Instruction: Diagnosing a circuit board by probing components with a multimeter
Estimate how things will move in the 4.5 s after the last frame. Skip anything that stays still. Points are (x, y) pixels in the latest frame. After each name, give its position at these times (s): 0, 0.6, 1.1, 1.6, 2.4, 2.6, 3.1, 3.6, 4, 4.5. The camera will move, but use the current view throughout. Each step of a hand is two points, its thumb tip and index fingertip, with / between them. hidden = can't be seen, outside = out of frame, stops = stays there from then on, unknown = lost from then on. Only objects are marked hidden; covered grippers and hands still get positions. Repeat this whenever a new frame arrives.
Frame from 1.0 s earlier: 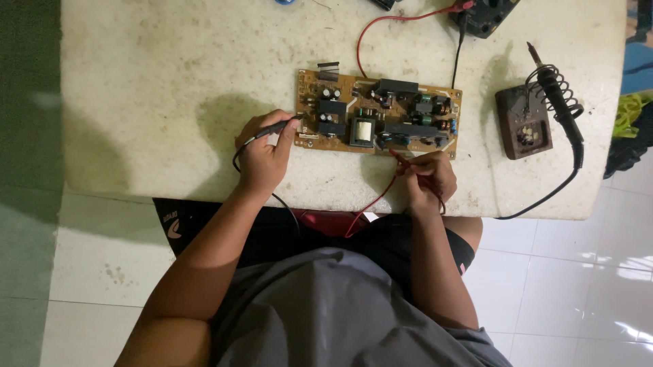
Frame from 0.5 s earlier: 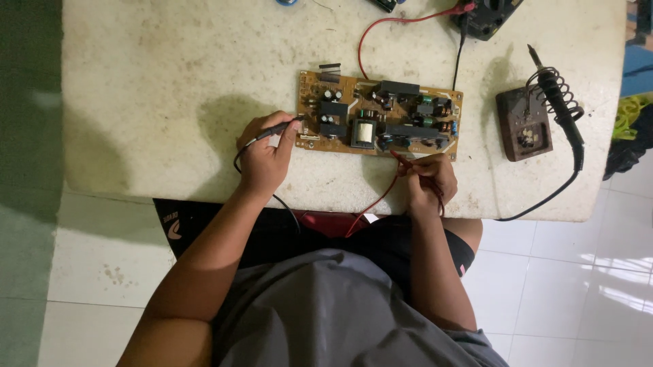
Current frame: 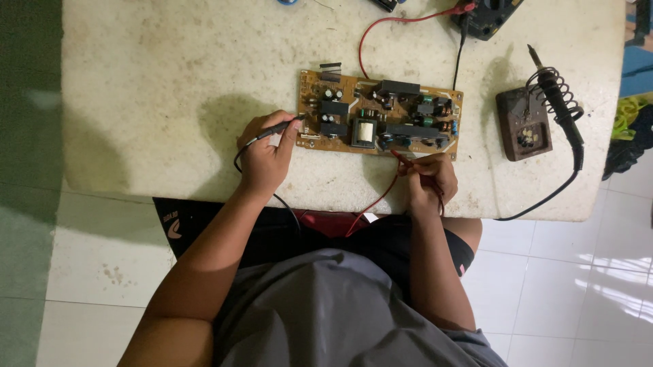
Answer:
black multimeter probe: (279, 126) (280, 133) (326, 169) (322, 165) (304, 155) stops
red multimeter probe: (408, 164) (407, 164) (406, 164) (407, 164) (406, 162) (406, 162) (405, 162) (405, 163) (410, 166) (472, 150)
left hand: (299, 121)/(294, 119) (304, 130)/(299, 128) (344, 161)/(342, 161) (336, 153)/(336, 154) (324, 143)/(320, 145) stops
right hand: (411, 165)/(413, 174) (411, 164)/(414, 172) (411, 164)/(414, 173) (414, 162)/(417, 172) (413, 162)/(415, 170) (412, 163)/(416, 170) (412, 162)/(417, 171) (412, 163)/(417, 170) (417, 165)/(422, 173) (471, 155)/(481, 162)

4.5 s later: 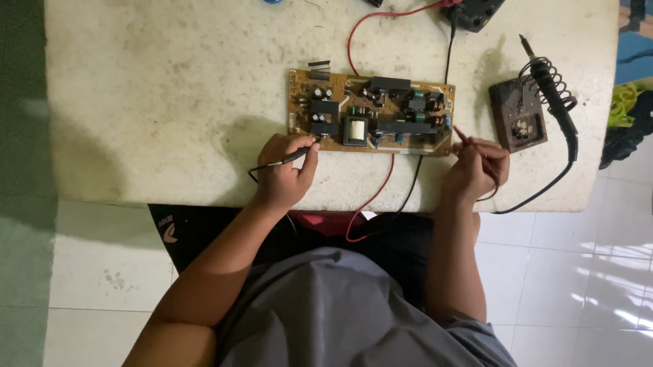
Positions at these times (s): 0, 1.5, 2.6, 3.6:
black multimeter probe: (297, 154) (294, 154) (334, 105) (327, 104)
red multimeter probe: (468, 142) (447, 153) stops
left hand: (317, 141)/(313, 143) (315, 143)/(310, 144) (356, 102)/(352, 96) (348, 103)/(344, 97)
right hand: (468, 147)/(478, 154) (452, 155)/(452, 158) (448, 157)/(451, 163) (447, 156)/(452, 164)

